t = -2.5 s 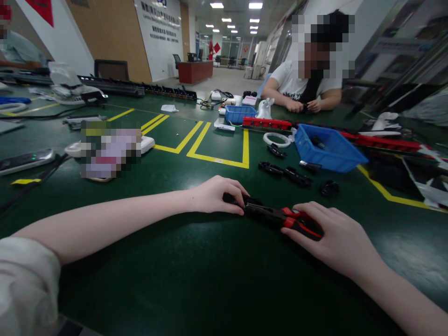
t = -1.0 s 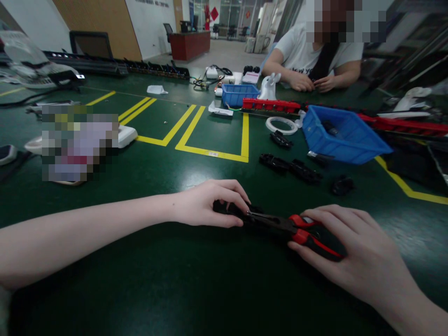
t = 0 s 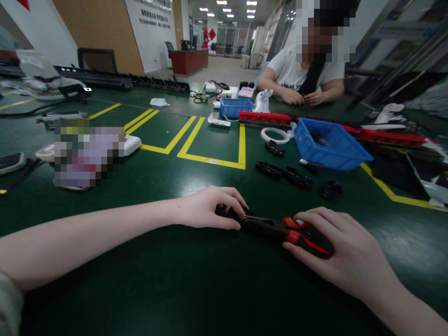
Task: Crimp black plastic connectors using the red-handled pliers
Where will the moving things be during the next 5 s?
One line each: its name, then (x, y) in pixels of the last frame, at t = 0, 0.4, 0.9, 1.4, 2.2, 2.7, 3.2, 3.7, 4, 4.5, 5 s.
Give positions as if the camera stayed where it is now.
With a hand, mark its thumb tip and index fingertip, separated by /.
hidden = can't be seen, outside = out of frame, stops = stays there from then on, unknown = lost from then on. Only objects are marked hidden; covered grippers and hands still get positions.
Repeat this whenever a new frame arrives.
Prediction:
red-handled pliers: (289, 231) (290, 230) (291, 229) (285, 228) (284, 227) (280, 228) (281, 228) (285, 228) (286, 228) (283, 227) (282, 227)
right hand: (288, 241)/(296, 221) (288, 241)/(295, 220) (290, 239)/(297, 218) (284, 240)/(292, 218) (284, 239)/(292, 218) (280, 239)/(286, 219) (282, 239)/(287, 220) (287, 239)/(293, 221) (286, 239)/(293, 219) (283, 239)/(289, 219) (281, 237)/(286, 219)

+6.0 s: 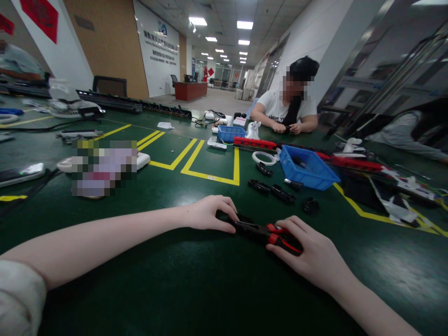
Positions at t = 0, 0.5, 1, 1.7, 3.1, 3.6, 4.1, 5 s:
red-handled pliers: (270, 233) (268, 234) (272, 233) (278, 229) (279, 232) (283, 231) (288, 227) (274, 232)
black plastic connector: (232, 220) (232, 220) (232, 221) (234, 224) (243, 219) (243, 219) (243, 219) (238, 223)
right hand: (270, 244)/(273, 229) (269, 243)/(272, 228) (272, 241)/(277, 220) (277, 238)/(282, 219) (277, 242)/(284, 219) (283, 241)/(289, 217) (286, 235)/(295, 214) (275, 240)/(282, 223)

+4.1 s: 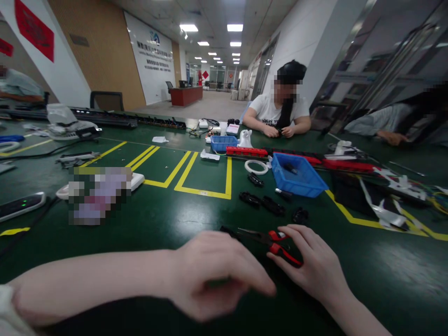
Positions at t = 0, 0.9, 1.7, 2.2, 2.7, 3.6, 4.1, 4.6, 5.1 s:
red-handled pliers: (272, 242) (260, 247) (262, 248) stops
black plastic connector: (230, 232) (225, 240) (224, 239) (224, 242) stops
left hand: (234, 261)/(255, 267) (227, 249)/(233, 244) (225, 247)/(235, 243) (225, 249)/(235, 245) (226, 253)/(234, 249) (226, 250)/(233, 247) (226, 249)/(233, 246) stops
right hand: (271, 250)/(279, 228) (261, 255)/(267, 237) (263, 259)/(263, 235) (268, 252)/(266, 232) (266, 260)/(267, 238) stops

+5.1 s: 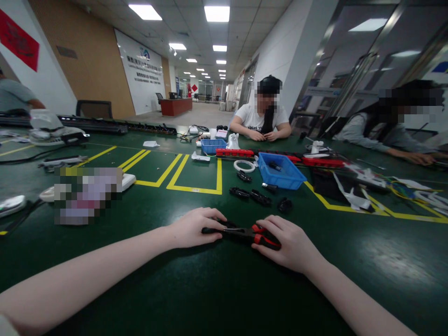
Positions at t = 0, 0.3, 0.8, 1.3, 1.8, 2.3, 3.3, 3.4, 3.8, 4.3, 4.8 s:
right hand: (255, 242)/(256, 225) (256, 242)/(256, 225) (256, 241)/(256, 228) (256, 242)/(257, 228) (256, 242)/(257, 225) (254, 240)/(259, 224) (255, 242)/(257, 227) (255, 242)/(257, 228) (255, 243)/(257, 228) (257, 241)/(258, 222) (258, 241)/(258, 214)

